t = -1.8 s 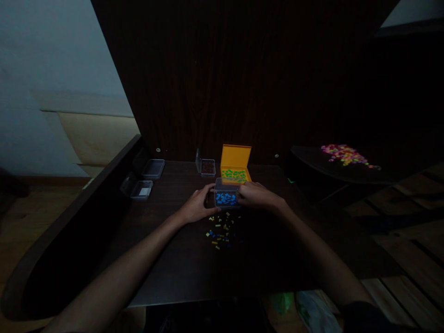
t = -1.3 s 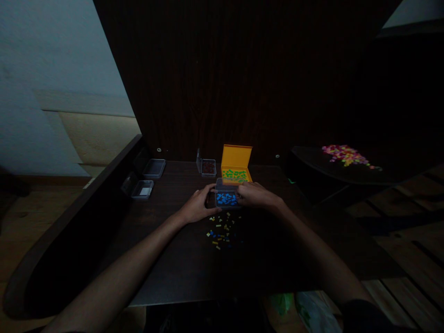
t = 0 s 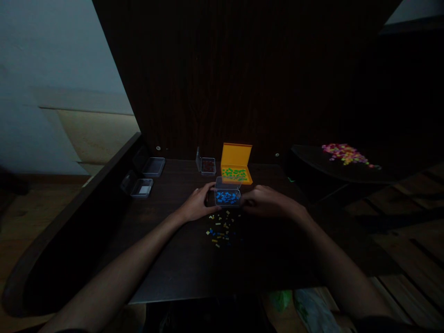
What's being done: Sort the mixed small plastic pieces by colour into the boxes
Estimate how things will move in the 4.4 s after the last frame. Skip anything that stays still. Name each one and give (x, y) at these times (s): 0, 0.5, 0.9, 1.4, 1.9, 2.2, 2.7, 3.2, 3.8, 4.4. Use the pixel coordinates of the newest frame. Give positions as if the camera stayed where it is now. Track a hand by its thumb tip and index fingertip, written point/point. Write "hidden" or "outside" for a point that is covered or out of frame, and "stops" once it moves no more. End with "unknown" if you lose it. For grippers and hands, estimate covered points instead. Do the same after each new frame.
right hand: (247, 209)/(244, 211) (244, 239)/(241, 242) (244, 238)/(243, 240) (237, 193)/(239, 193) (241, 196)/(241, 198) (239, 233)/(234, 236) (239, 234)/(237, 237) (235, 196)/(234, 196) (235, 193)/(233, 194) (233, 246)/(232, 244)

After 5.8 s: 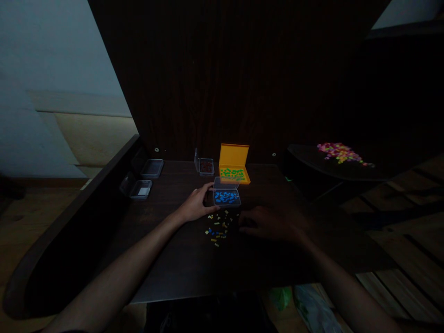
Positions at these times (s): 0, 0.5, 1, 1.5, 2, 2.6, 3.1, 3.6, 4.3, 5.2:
right hand: (243, 230)/(242, 228) (244, 232)/(239, 230) (241, 209)/(238, 209) (240, 200)/(236, 200) (241, 198)/(241, 204) (223, 234)/(220, 236) (232, 239)/(226, 238) (232, 239)/(231, 241) (240, 201)/(237, 204) (222, 234)/(219, 237)

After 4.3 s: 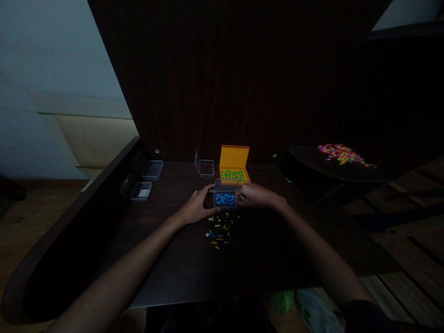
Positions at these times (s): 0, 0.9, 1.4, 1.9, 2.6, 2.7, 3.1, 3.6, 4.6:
right hand: (241, 203)/(238, 206) (222, 237)/(220, 239) (220, 237)/(221, 237) (219, 236)/(221, 236) (228, 208)/(228, 210) (232, 201)/(232, 204) (232, 203)/(230, 208) (225, 214)/(222, 216) (217, 237)/(216, 238)

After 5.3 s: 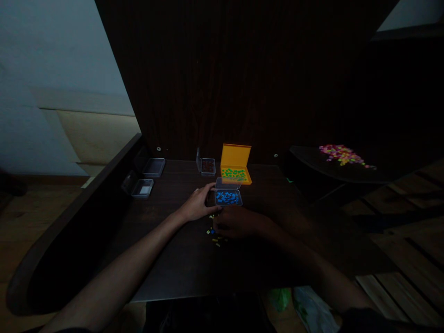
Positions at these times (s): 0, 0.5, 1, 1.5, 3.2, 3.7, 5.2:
right hand: (220, 232)/(220, 233) (237, 201)/(235, 204) (236, 202)/(234, 206) (226, 211)/(224, 214) unknown

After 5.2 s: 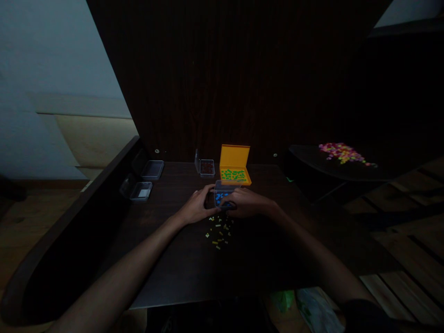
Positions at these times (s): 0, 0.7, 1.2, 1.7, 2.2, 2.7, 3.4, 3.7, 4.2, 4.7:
clear plastic box of blue pieces: (223, 196) (223, 196) (223, 196) (223, 196) (227, 198) (225, 196) (184, 191) (182, 183) (186, 169) (186, 168)
left hand: (220, 210)/(217, 186) (219, 210)/(216, 186) (219, 210)/(216, 186) (219, 210)/(216, 186) (219, 211)/(215, 188) (217, 208)/(214, 185) (186, 204)/(167, 191) (186, 193)/(167, 185) (191, 176)/(171, 171) (194, 174)/(172, 167)
right hand: (229, 212)/(222, 210) (241, 212)/(234, 209) (240, 210)/(234, 208) (238, 212)/(233, 209) (249, 196)/(253, 199) (247, 194)/(250, 198) (245, 195)/(247, 199) stops

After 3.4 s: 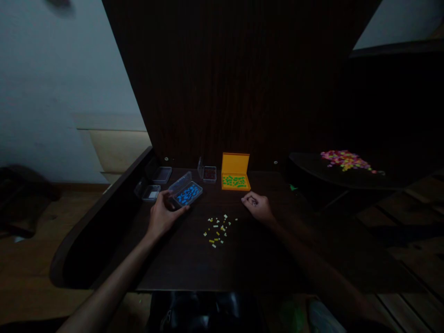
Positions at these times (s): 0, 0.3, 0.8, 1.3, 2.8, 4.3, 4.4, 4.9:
clear plastic box of blue pieces: (186, 192) (185, 186) (189, 174) stops
empty clear plastic box: (160, 174) (160, 174) (160, 174) (160, 174) (162, 172) (221, 192) stops
left hand: (188, 205)/(172, 193) (189, 195)/(173, 188) (195, 181)/(178, 176) (198, 179)/(178, 172) (169, 181)/(167, 178) (210, 203)/(213, 206) (211, 204)/(214, 208) (214, 206)/(217, 207)
right hand: (243, 200)/(245, 204) (243, 201)/(244, 205) (242, 201)/(244, 205) (241, 201)/(243, 206) (240, 202)/(242, 207) (239, 204)/(240, 208) (238, 205)/(240, 209) (237, 207)/(239, 211)

